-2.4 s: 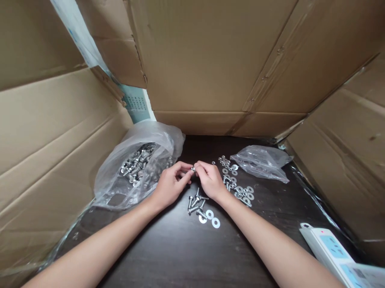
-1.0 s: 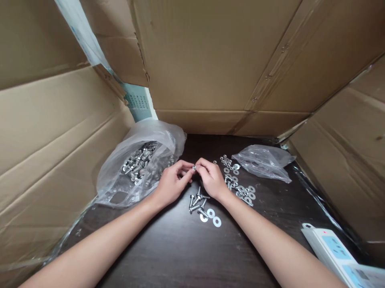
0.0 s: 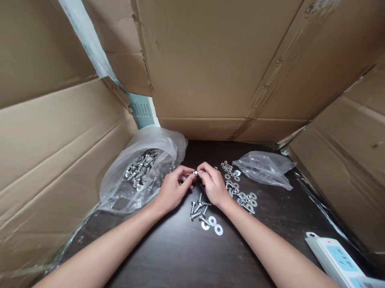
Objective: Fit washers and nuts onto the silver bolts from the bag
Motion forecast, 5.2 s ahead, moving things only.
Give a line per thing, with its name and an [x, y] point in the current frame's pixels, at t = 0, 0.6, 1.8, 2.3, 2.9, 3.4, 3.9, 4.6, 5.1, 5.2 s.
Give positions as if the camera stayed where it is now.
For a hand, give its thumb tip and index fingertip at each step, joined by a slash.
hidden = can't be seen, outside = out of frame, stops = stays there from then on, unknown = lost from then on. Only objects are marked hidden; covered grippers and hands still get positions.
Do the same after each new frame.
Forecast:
silver bolt with washer and nut: [195, 174] [195, 175] [195, 175] [194, 174] [193, 180] [143, 167] hidden hidden hidden hidden
silver bolt: [206, 204] [206, 204] [206, 204] [206, 204] [206, 204] [206, 204] [206, 204] [206, 202] [205, 196] [203, 189]
left hand: [195, 176]/[195, 174] [196, 176]/[196, 175] [196, 177]/[196, 175] [195, 177]/[195, 176] [195, 185]/[197, 179] [149, 171]/[144, 171] [146, 165]/[148, 158] [206, 207]/[207, 203] [202, 199]/[203, 197] [201, 193]/[202, 192]
right hand: [198, 170]/[199, 178] [198, 172]/[198, 178] [197, 169]/[201, 182] [196, 173]/[198, 181] [196, 172]/[201, 186] [198, 167]/[198, 184] [197, 168]/[198, 183] [207, 162]/[203, 169] [207, 175]/[206, 180] [218, 196]/[214, 201]

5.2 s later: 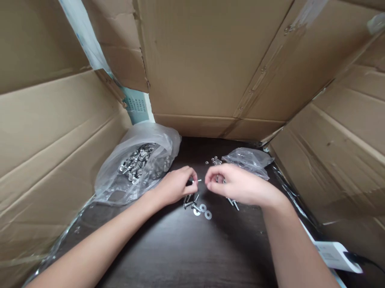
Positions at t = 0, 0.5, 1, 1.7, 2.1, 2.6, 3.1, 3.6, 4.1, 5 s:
silver bolt: [196, 181] [189, 168] [190, 171] [188, 166] [187, 164] [186, 165] [185, 166] [185, 166] stops
flat silver washer: [203, 208] [203, 208] [202, 207] [192, 166] [190, 163] [189, 164] [187, 164] [188, 166] stops
left hand: [194, 184]/[195, 183] [188, 168]/[188, 172] [191, 172]/[190, 170] [189, 169]/[186, 165] [188, 167]/[182, 167] [187, 167]/[182, 166] [186, 168]/[183, 164] [187, 167]/[185, 160] [188, 167]/[185, 160] [189, 168]/[190, 166]
right hand: [209, 185]/[206, 189] [209, 211]/[204, 206] [209, 210]/[206, 207] [191, 165]/[193, 164] [190, 165]/[191, 164] [189, 166]/[187, 160] [190, 166]/[187, 163] [191, 165]/[186, 165] [191, 165]/[186, 165] [217, 155]/[211, 153]

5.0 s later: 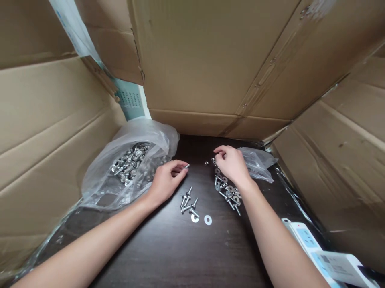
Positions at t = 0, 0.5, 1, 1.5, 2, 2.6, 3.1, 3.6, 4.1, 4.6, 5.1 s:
small silver nut: [206, 162] [207, 163] [195, 161] [190, 163] [190, 164] [188, 163] [189, 162] [188, 163] stops
right hand: [217, 154]/[210, 152] [208, 162]/[205, 162] [196, 162]/[192, 160] [190, 165]/[188, 162] [191, 165]/[185, 164] [189, 164]/[187, 165] [192, 157]/[196, 181] [199, 162]/[193, 173] [196, 167]/[189, 166] [198, 167]/[190, 161] [192, 167]/[186, 165]

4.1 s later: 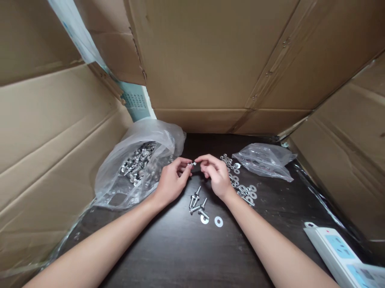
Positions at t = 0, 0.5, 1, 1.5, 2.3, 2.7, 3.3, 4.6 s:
left hand: [193, 165]/[193, 163] [191, 165]/[192, 164] [193, 165]/[193, 164] [193, 166]/[194, 165] [195, 171]/[195, 167] stops
right hand: [204, 166]/[196, 165] [206, 166]/[197, 160] [199, 166]/[193, 164] [197, 165]/[197, 168] [199, 165]/[200, 172] [197, 166]/[198, 170] [196, 166]/[198, 175] [197, 168]/[194, 169]

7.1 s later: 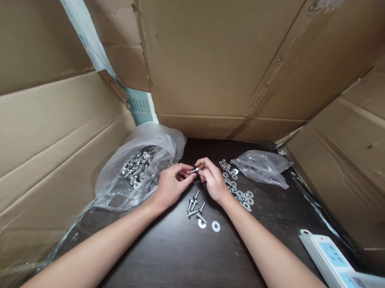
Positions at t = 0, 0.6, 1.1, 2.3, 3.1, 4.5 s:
left hand: [194, 175]/[194, 171] [196, 176]/[195, 173] [196, 175]/[194, 172] [197, 177]/[195, 174] [199, 179]/[197, 176] [199, 181]/[196, 178]
right hand: [200, 170]/[196, 169] [201, 174]/[195, 171] [203, 173]/[197, 173] [198, 169]/[198, 177] [197, 168]/[200, 180] [198, 162]/[203, 180]

